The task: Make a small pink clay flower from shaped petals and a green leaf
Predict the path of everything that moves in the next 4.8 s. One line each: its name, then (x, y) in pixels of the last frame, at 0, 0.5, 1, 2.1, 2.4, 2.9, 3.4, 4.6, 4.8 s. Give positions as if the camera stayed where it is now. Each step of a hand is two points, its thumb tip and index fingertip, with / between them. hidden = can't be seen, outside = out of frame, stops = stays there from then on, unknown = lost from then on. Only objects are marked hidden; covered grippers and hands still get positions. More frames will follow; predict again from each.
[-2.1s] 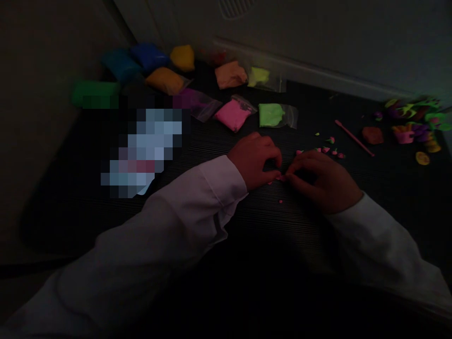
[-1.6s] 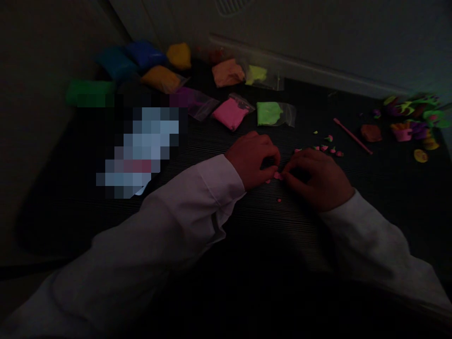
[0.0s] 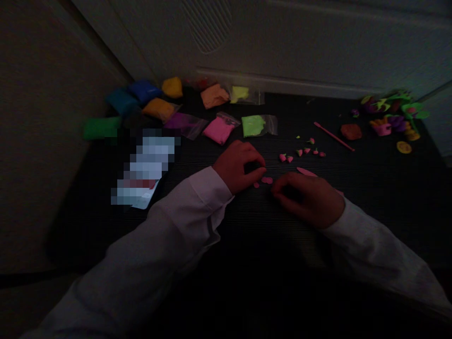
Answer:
small pink clay petal: (273, 192) (281, 194) (272, 200) (272, 200) (271, 200) (270, 199) (271, 199) (283, 167) (275, 161)
left hand: (266, 171)/(265, 167) (265, 169)/(263, 167) (265, 169)/(263, 167) (265, 170)/(263, 168) (265, 171)/(264, 168) (265, 171)/(264, 168) (264, 170)/(263, 168) (272, 167)/(274, 168) (268, 159)/(274, 164)
right hand: (281, 197)/(274, 194) (284, 198)/(281, 192) (275, 206)/(272, 197) (282, 216)/(272, 201) (281, 216)/(271, 201) (280, 217)/(270, 201) (281, 217)/(270, 201) (286, 173)/(282, 168) (284, 166)/(277, 159)

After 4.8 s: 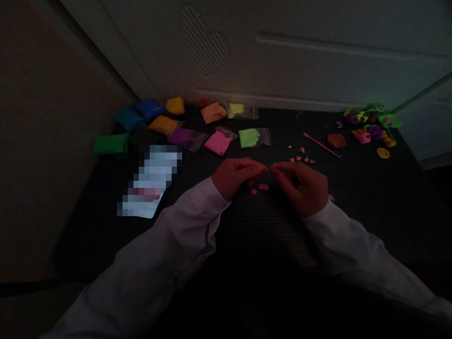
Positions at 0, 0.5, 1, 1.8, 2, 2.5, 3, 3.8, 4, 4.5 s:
small pink clay petal: (270, 169) (269, 168) (270, 172) (273, 173) (272, 174) (269, 178) (271, 175) (271, 174) (271, 173) (271, 187)
left hand: (263, 168)/(269, 172) (267, 170)/(269, 169) (269, 173)/(271, 173) (273, 178)/(274, 176) (275, 181)/(274, 178) (270, 183)/(271, 182) (272, 179)/(272, 180) (272, 177)/(269, 177) (270, 175)/(269, 173) (265, 173)/(265, 171)
right hand: (277, 174)/(272, 168) (277, 183)/(267, 168) (274, 178)/(273, 169) (277, 175)/(275, 174) (275, 175)/(273, 174) (273, 180)/(271, 178) (273, 178)/(272, 173) (273, 177)/(273, 175) (274, 177)/(274, 176) (275, 191)/(275, 190)

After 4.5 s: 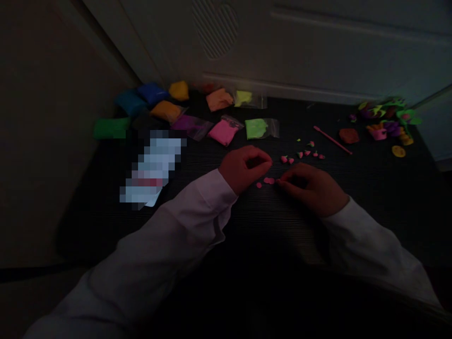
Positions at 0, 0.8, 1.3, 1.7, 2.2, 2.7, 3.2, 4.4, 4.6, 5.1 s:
small pink clay petal: (277, 181) (279, 178) (281, 177) (280, 176) (281, 176) (281, 173) (282, 173) (274, 182) (274, 181) (280, 174)
left hand: (272, 165)/(272, 164) (278, 180)/(276, 178) (278, 181)/(277, 179) (280, 180)/(278, 178) (279, 178)/(278, 178) (280, 176)/(277, 176) (280, 178)/(278, 176) (267, 178)/(273, 181) (267, 179)/(273, 181) (278, 178)/(277, 174)
right hand: (281, 185)/(280, 184) (282, 182)/(281, 182) (283, 179)/(282, 180) (284, 178)/(283, 180) (283, 179)/(282, 181) (284, 179)/(282, 179) (286, 176)/(284, 174) (278, 181)/(279, 180) (279, 182)/(280, 181) (284, 175)/(285, 177)

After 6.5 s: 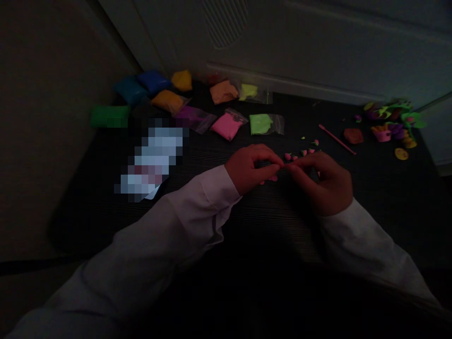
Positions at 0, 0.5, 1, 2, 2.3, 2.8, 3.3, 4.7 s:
small pink clay petal: (284, 166) (287, 168) (286, 169) (280, 180) stops
left hand: (280, 169)/(285, 168) (287, 172)/(284, 171) (286, 172)/(283, 172) (273, 171)/(275, 170) (274, 177)/(275, 175) (274, 178)/(274, 177) (274, 178)/(274, 177) (275, 174)/(278, 172)
right hand: (292, 170)/(291, 168) (288, 170)/(289, 170) (289, 172)/(289, 171) (285, 178)/(285, 177) (282, 178)/(283, 179) (282, 177)/(282, 177) (283, 177)/(283, 177) (292, 174)/(287, 174)

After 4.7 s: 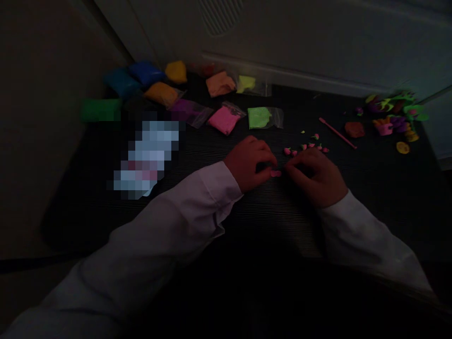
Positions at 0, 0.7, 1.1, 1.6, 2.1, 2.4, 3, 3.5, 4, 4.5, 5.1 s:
small pink clay petal: hidden (261, 177) (277, 169) (279, 169) (278, 172) (274, 181) (272, 190) (271, 189) (270, 188) (271, 189) (293, 181)
left hand: (274, 170)/(277, 167) (262, 180)/(263, 177) (276, 171)/(275, 171) (278, 171)/(278, 167) (275, 174)/(277, 172) (274, 165)/(274, 165) (272, 157)/(273, 158) (271, 157)/(273, 159) (271, 159)/(272, 161) (271, 159)/(272, 161) (274, 163)/(276, 163)
right hand: (291, 169)/(287, 169) (293, 170)/(286, 170) (287, 175)/(281, 170) (284, 174)/(281, 170) (280, 178)/(282, 174) (280, 183)/(281, 183) (283, 189)/(277, 186) (281, 212)/(269, 190) (279, 211)/(269, 191) (278, 212)/(268, 190) (297, 192)/(292, 180)

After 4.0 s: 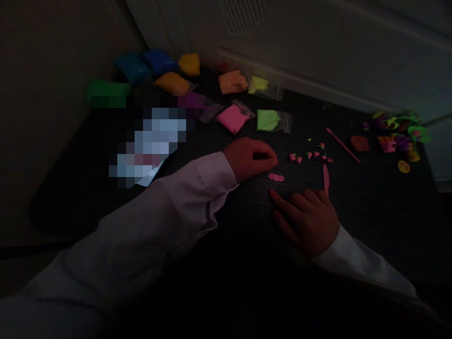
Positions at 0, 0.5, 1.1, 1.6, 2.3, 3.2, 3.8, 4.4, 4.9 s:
small pink clay petal: (272, 192) (273, 193) (297, 187) (300, 156) (290, 167) (291, 167) (290, 177) stops
left hand: (277, 163)/(277, 165) (277, 163)/(277, 165) (280, 167)/(281, 168) (286, 164)/(290, 169) (291, 165)/(289, 171) (290, 166)/(287, 168) (279, 172)/(280, 172) (275, 179)/(281, 179) (277, 182)/(287, 180)
right hand: (278, 216)/(270, 194) (278, 217)/(270, 193) (299, 199)/(295, 186) (303, 167)/(300, 157) (293, 176)/(295, 161) (294, 172)/(293, 173) (294, 178)/(294, 179) (289, 178)/(289, 180) (288, 178)/(289, 180)

